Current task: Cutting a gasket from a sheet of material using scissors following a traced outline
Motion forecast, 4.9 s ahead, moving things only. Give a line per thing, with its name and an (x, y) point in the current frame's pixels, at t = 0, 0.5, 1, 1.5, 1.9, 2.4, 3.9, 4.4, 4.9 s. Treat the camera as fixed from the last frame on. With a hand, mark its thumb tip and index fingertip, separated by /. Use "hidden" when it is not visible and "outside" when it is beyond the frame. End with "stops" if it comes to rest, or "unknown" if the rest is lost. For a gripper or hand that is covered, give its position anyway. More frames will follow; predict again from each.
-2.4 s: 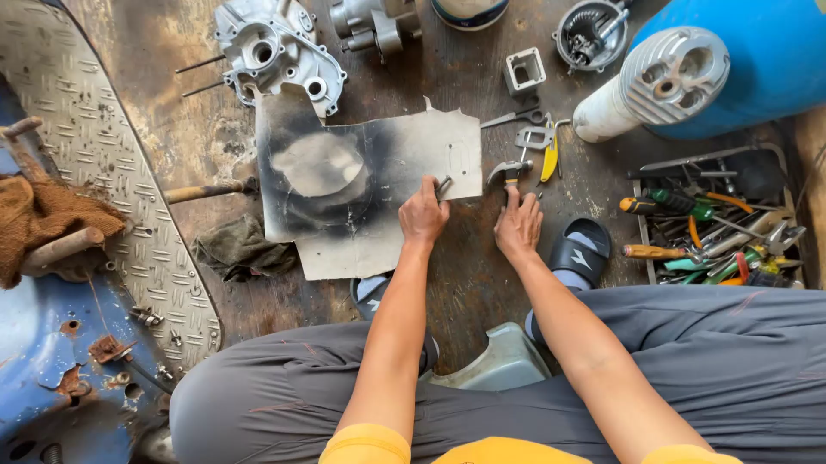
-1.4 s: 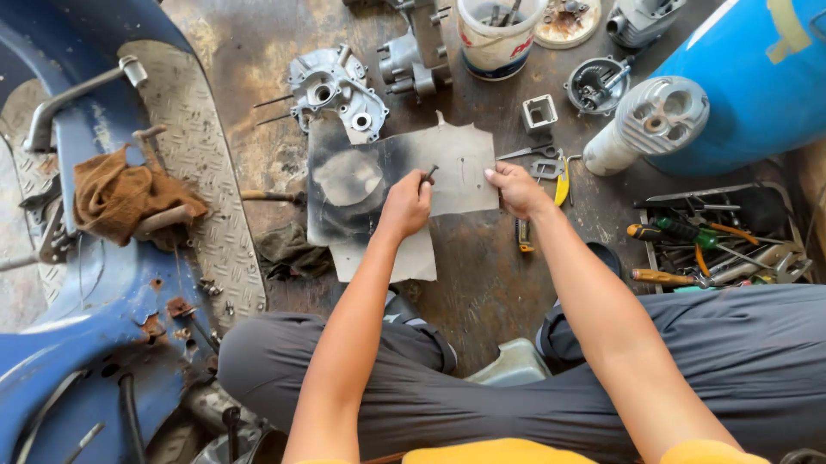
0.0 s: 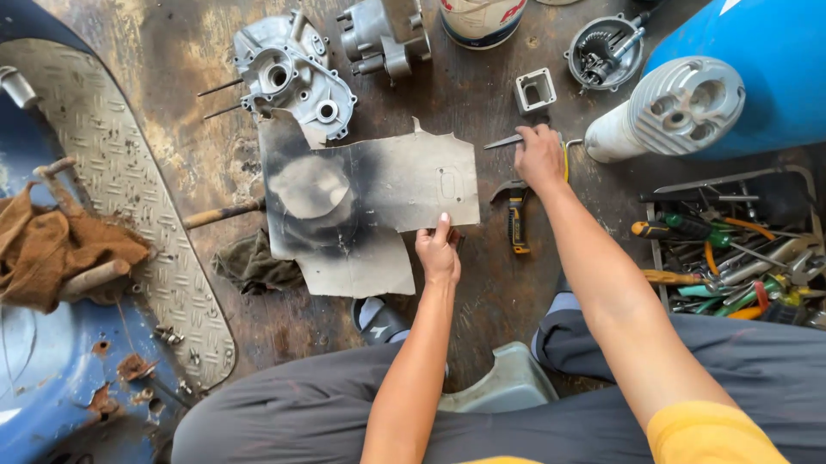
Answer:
gray gasket sheet: (365, 204) (372, 197) (362, 200) (361, 211) (383, 208) (392, 197) (411, 191) (413, 191) (417, 194)
black-handled scissors: (519, 139) (515, 129) (528, 204) (509, 254) (502, 258) (489, 264) (498, 261) stops
left hand: (448, 212)/(439, 215) (446, 206)/(434, 204) (417, 212)/(406, 216) (420, 226)/(404, 214) (428, 238)/(405, 218) (429, 249)/(401, 225) (437, 242)/(407, 221) (442, 244)/(411, 223) (446, 249)/(417, 228)
right hand: (518, 147)/(517, 130) (522, 140)/(525, 130) (527, 211)/(531, 197) (514, 263)/(491, 241) (498, 302)/(484, 256) (490, 314)/(475, 268) (503, 315)/(484, 270) (503, 316)/(485, 266) (505, 314)/(489, 273)

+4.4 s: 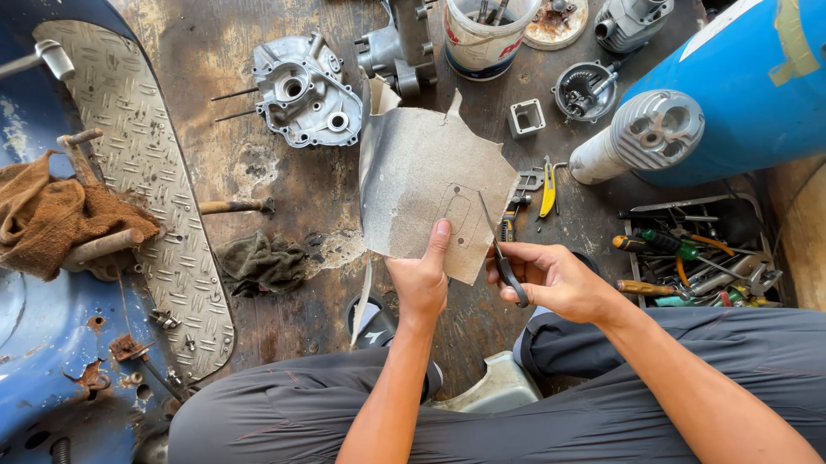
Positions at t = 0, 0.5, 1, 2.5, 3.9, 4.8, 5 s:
gray gasket sheet: (418, 180) (422, 183) (424, 184) (430, 186) (439, 188) stops
left hand: (451, 223)/(421, 203) (455, 228)/(427, 208) (457, 231)/(425, 209) (465, 233)/(431, 210) (467, 237)/(442, 214) stops
right hand: (507, 297)/(488, 250) (509, 294)/(493, 256) (505, 296)/(492, 259) (503, 290)/(494, 255) (503, 289)/(501, 265) stops

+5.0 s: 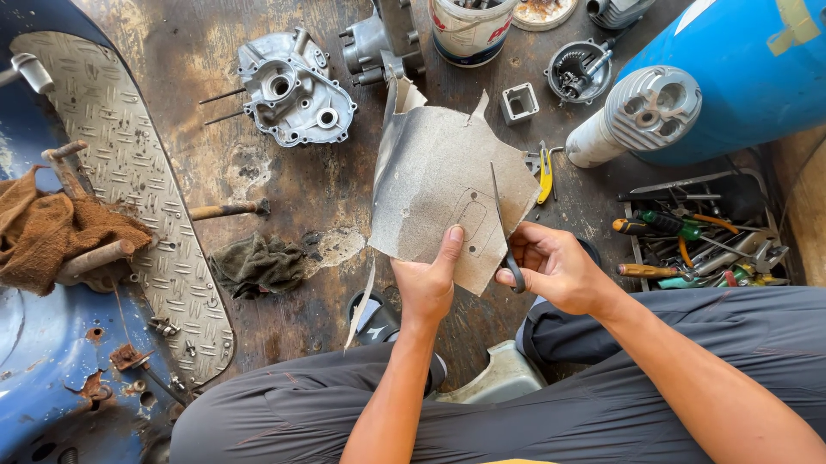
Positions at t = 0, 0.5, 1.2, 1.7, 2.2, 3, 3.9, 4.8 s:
gray gasket sheet: (432, 183) (428, 179) (413, 179) (431, 178) (403, 162) (392, 171) (401, 180) (401, 180)
black-handled scissors: (506, 237) (501, 235) (493, 246) (497, 246) (487, 260) (473, 265) stops
left hand: (465, 232)/(436, 208) (464, 230)/(436, 203) (451, 240)/(430, 216) (436, 235)/(418, 210) (409, 223)/(402, 210) (398, 222)/(397, 216) stops
right hand: (497, 276)/(497, 257) (497, 278)/(497, 254) (496, 291)/(488, 263) (499, 293)/(494, 267) (495, 311)/(483, 280) (491, 311)/(468, 276) (490, 314)/(474, 282) (487, 308)/(473, 278)

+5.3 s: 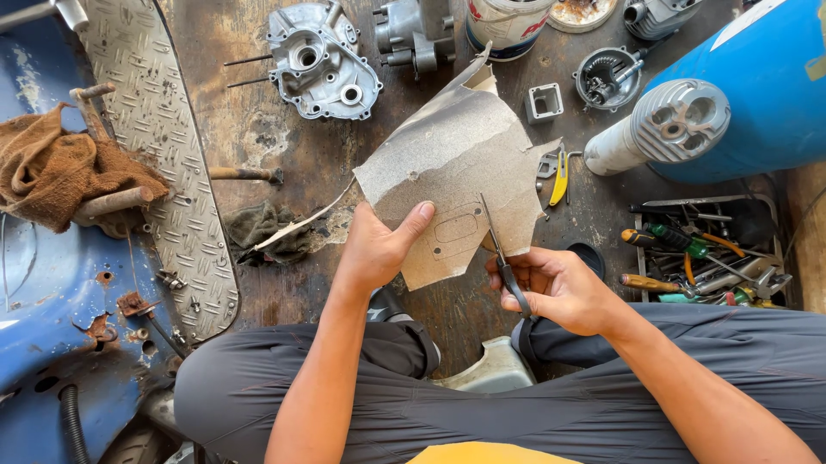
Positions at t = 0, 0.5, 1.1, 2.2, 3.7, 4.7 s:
gray gasket sheet: (441, 165) (441, 165) (443, 166) (445, 166) (434, 167) (415, 160)
black-handled scissors: (499, 258) (500, 258) (501, 259) (501, 258) (493, 257) (507, 305)
left hand: (436, 206)/(437, 206) (435, 209)/(435, 207) (434, 214)/(434, 206) (432, 221)/(431, 211) (433, 213)/(427, 214) (416, 202)/(408, 191)
right hand: (507, 302)/(496, 273) (504, 303)/(495, 273) (507, 304)/(496, 275) (506, 302)/(495, 274) (503, 299)/(516, 268) (525, 365)/(504, 329)

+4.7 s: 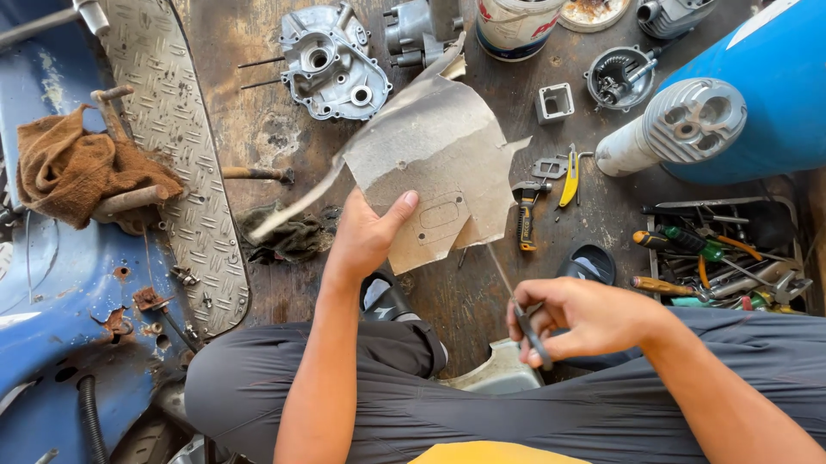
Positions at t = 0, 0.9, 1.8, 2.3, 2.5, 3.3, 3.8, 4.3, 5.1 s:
gray gasket sheet: (423, 157) (440, 159) (457, 170) (457, 173) (456, 173) (458, 175) (458, 177) (461, 181) (464, 185)
black-handled scissors: (514, 302) (528, 280) (515, 275) stops
left hand: (424, 199)/(416, 188) (427, 216)/(429, 201) (434, 229)/(435, 216) (437, 230)/(437, 221) (435, 229)/(437, 222) (433, 231)/(434, 219) (430, 234)/(433, 220) (431, 238)/(436, 224) (435, 238)/(440, 226)
right hand: (532, 361)/(511, 326) (560, 326)/(521, 300) (549, 317)/(505, 287) (543, 315)/(506, 276) (544, 313)/(507, 277) (542, 311)/(510, 276) (540, 311)/(512, 275) (541, 312)/(510, 277) (538, 314)/(506, 272)

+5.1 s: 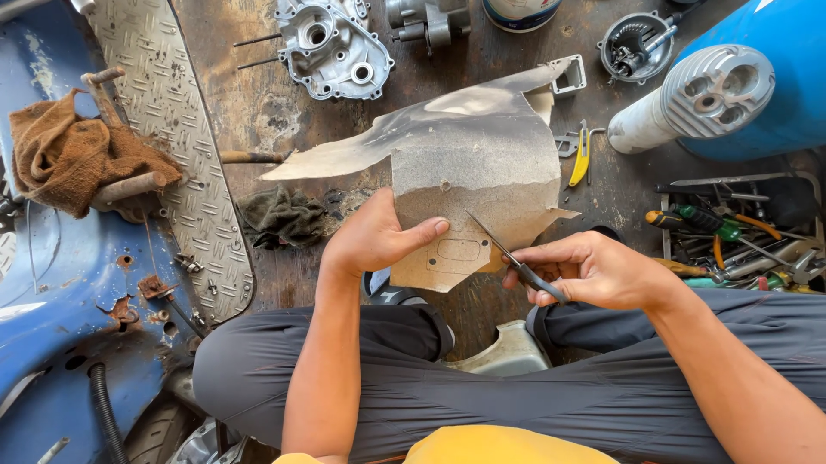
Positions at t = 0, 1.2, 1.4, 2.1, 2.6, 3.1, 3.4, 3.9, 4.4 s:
black-handled scissors: (514, 262) (480, 235) (478, 241) (477, 247) (475, 253) stops
left hand: (437, 223)/(442, 211) (418, 190)/(407, 167) (413, 190)/(402, 164) (415, 187)/(418, 163) (416, 189)/(419, 166) (415, 193)/(418, 170) stops
right hand: (543, 300)/(511, 257) (491, 278)/(475, 230) (489, 286)/(468, 237) (490, 290)/(467, 248) (489, 299)/(465, 259) (482, 301)/(461, 258) stops

